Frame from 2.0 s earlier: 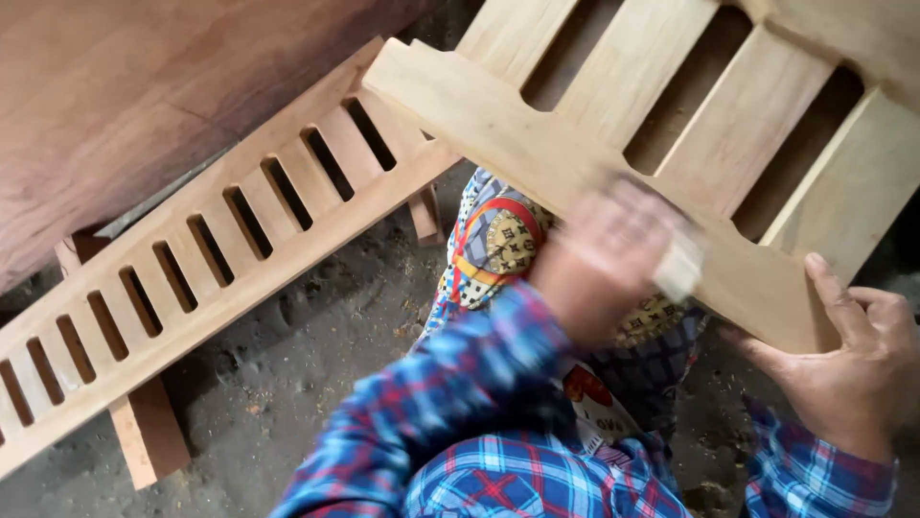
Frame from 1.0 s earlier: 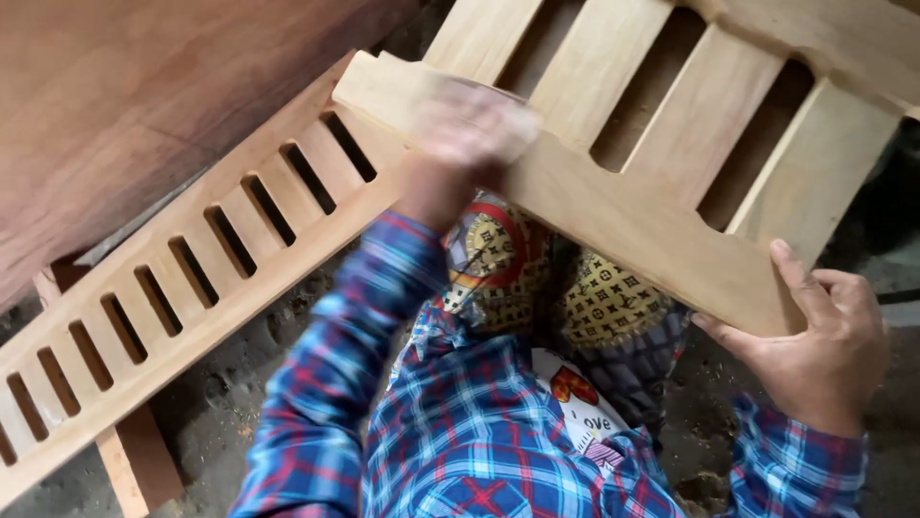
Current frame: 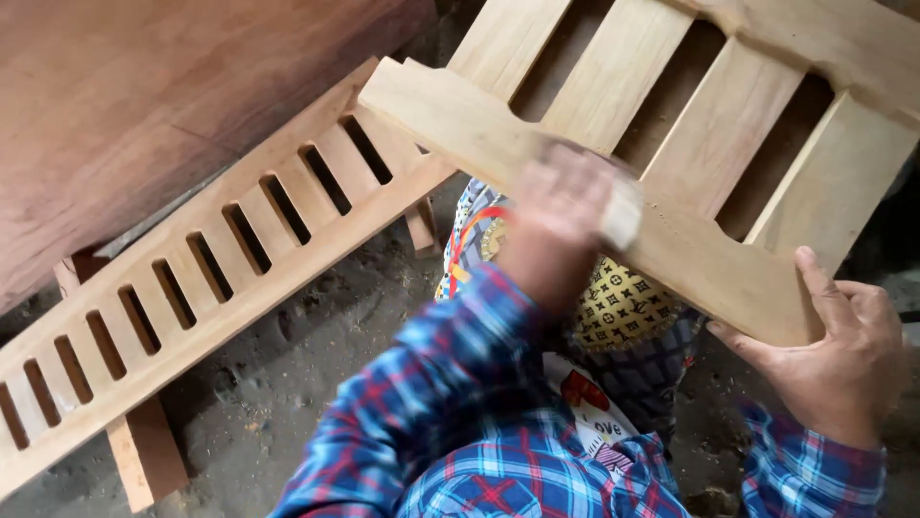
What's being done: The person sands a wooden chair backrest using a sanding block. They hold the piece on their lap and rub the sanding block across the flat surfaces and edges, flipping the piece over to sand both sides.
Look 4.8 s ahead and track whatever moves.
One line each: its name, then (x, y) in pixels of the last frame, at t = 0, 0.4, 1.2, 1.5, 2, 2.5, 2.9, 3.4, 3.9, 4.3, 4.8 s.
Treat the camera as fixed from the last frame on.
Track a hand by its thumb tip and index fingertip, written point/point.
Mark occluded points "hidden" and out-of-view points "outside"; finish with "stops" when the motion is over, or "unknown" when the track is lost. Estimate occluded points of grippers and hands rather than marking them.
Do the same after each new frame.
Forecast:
reddish-brown sandpaper block: (592, 190) (444, 105) (419, 105) (744, 291) (447, 107) (829, 340) (878, 324) (736, 268) (849, 310) (656, 223) (637, 214)
left hand: (591, 229)/(610, 186) (476, 113)/(467, 103) (463, 127)/(460, 96) (758, 360)/(797, 325) (456, 155)/(485, 115) (785, 363)/(848, 353) (698, 234)/(709, 182) (522, 104)/(506, 68) (524, 95)/(511, 59) stops
right hand: (726, 336)/(806, 256) (722, 328)/(813, 254) (720, 331)/(802, 254) (792, 309)/(803, 250) (719, 330)/(812, 251) (756, 332)/(827, 258) (868, 318)/(908, 294) (686, 286)/(707, 264) (817, 331)/(829, 305) (624, 249)/(634, 219) (603, 234)/(609, 208)

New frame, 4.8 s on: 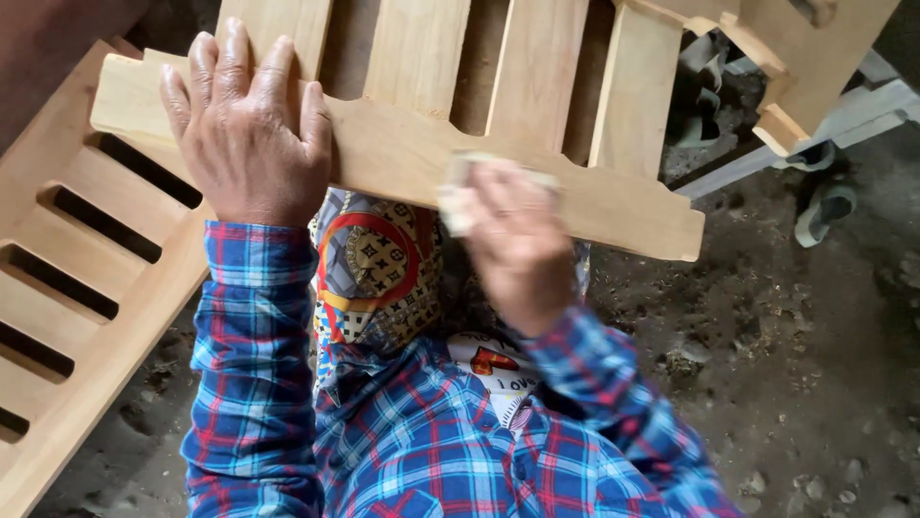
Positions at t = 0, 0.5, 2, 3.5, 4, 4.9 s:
pale wooden slatted chair backrest: (482, 72) (482, 70) (475, 71) (477, 78) (470, 68) (468, 53)
reddish-brown sandpaper block: (492, 190) (686, 223) (650, 181) (587, 189) (677, 183) (633, 163)
left hand: (313, 86)/(287, 45) (313, 88)/(286, 55) (312, 100)/(287, 57) (310, 106)/(289, 64) stops
right hand: (466, 220)/(463, 191) (669, 252)/(680, 237) (637, 189)/(638, 173) (560, 193)/(566, 180) (676, 204)/(675, 185) (627, 194)/(629, 169)

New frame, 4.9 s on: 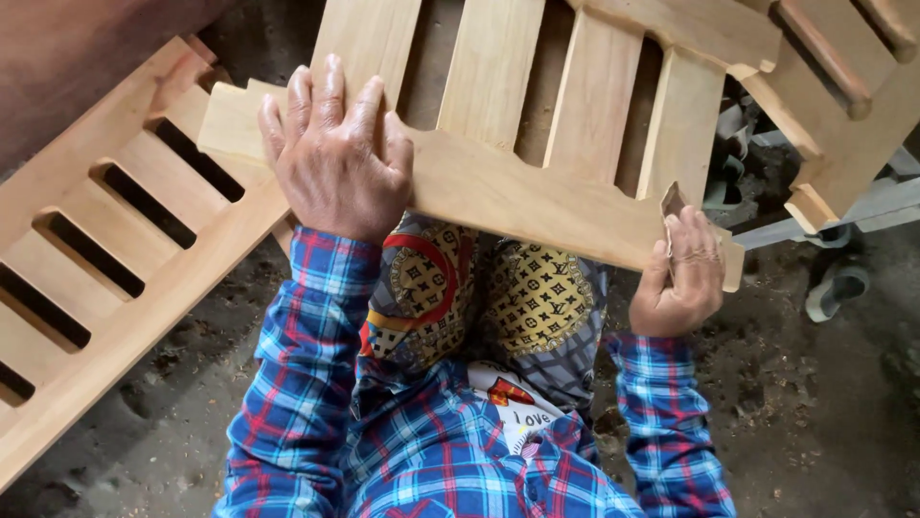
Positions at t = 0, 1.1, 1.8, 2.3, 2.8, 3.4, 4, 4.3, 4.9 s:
pale wooden slatted chair backrest: (543, 95) (552, 94) (590, 92) (545, 107) (543, 127) (555, 127) (559, 125) (551, 121) (543, 120)
reddish-brown sandpaper block: (676, 213) (525, 199) (581, 214) (379, 142) (550, 287) (590, 294) (550, 270) (389, 109) (314, 70)
left hand: (391, 125)/(378, 83) (392, 126)/(384, 84) (580, 204)/(587, 183) (363, 138)/(351, 98) (565, 351)/(583, 319) (600, 337)/(615, 313) (559, 292)/(574, 273) (415, 134)/(422, 127) (311, 66)/(352, 74)
right hand: (668, 240)/(672, 218) (489, 230)/(497, 201) (628, 286)/(692, 200) (633, 300)/(672, 214) (601, 359)/(650, 282) (600, 339)/(646, 280) (578, 338)/(643, 275) stops

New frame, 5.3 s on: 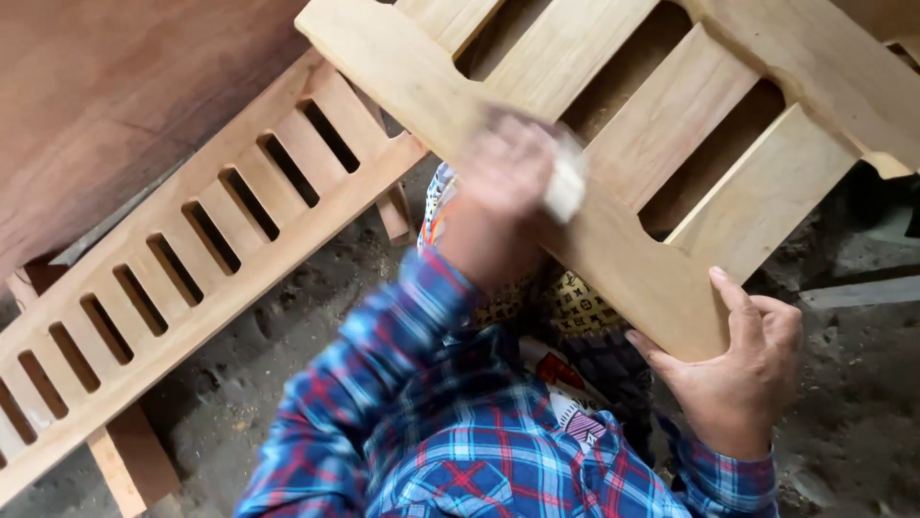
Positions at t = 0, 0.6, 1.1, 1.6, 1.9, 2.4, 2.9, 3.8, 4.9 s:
pale wooden slatted chair backrest: (618, 95) (634, 107) (639, 111) (624, 115) (625, 113) (626, 112) (622, 93) (618, 93) (645, 107)
reddish-brown sandpaper block: (535, 158) (511, 124) (513, 118) (678, 310) (457, 85) (512, 126) (636, 292) outside (593, 198)
left hand: (543, 161)/(545, 138) (530, 186)/(566, 147) (522, 168)/(563, 154) (643, 355)/(702, 347) (496, 136)/(518, 104) (492, 187)/(549, 171) (620, 346)/(657, 331) (377, 1)/(386, 23) (589, 258)/(626, 233)
right hand: (635, 336)/(718, 274) (660, 359)/(753, 301) (661, 364)/(747, 315) (669, 354)/(731, 320) (649, 359)/(727, 321) (645, 365)/(725, 327) (658, 370)/(730, 327) (668, 380)/(746, 337) (635, 357)/(716, 331)

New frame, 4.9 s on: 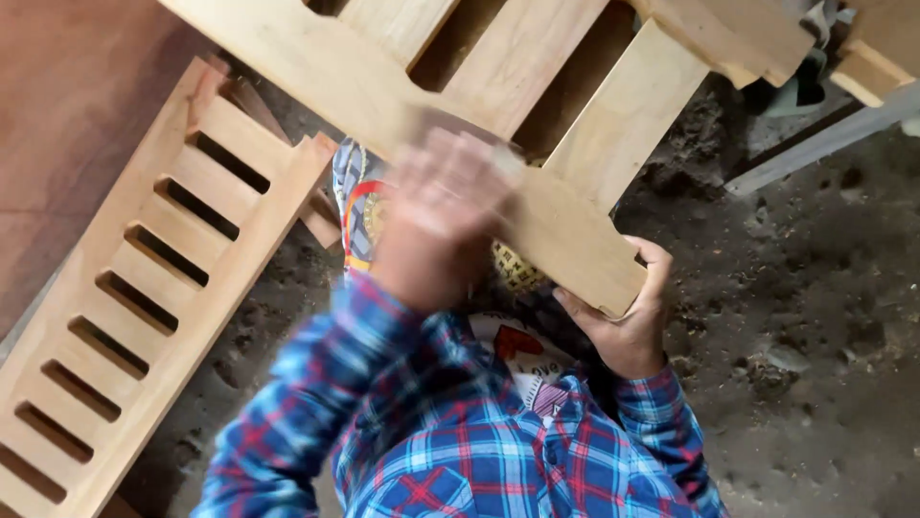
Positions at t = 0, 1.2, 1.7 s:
pale wooden slatted chair backrest: (482, 43) (487, 52) (502, 31)
reddish-brown sandpaper block: (467, 151) (322, 52) (396, 92)
left hand: (484, 213)/(508, 177) (373, 114)/(387, 81) (408, 154)/(438, 125)
right hand: (561, 296)/(627, 249) (547, 303)/(603, 250) (539, 312)/(596, 262)

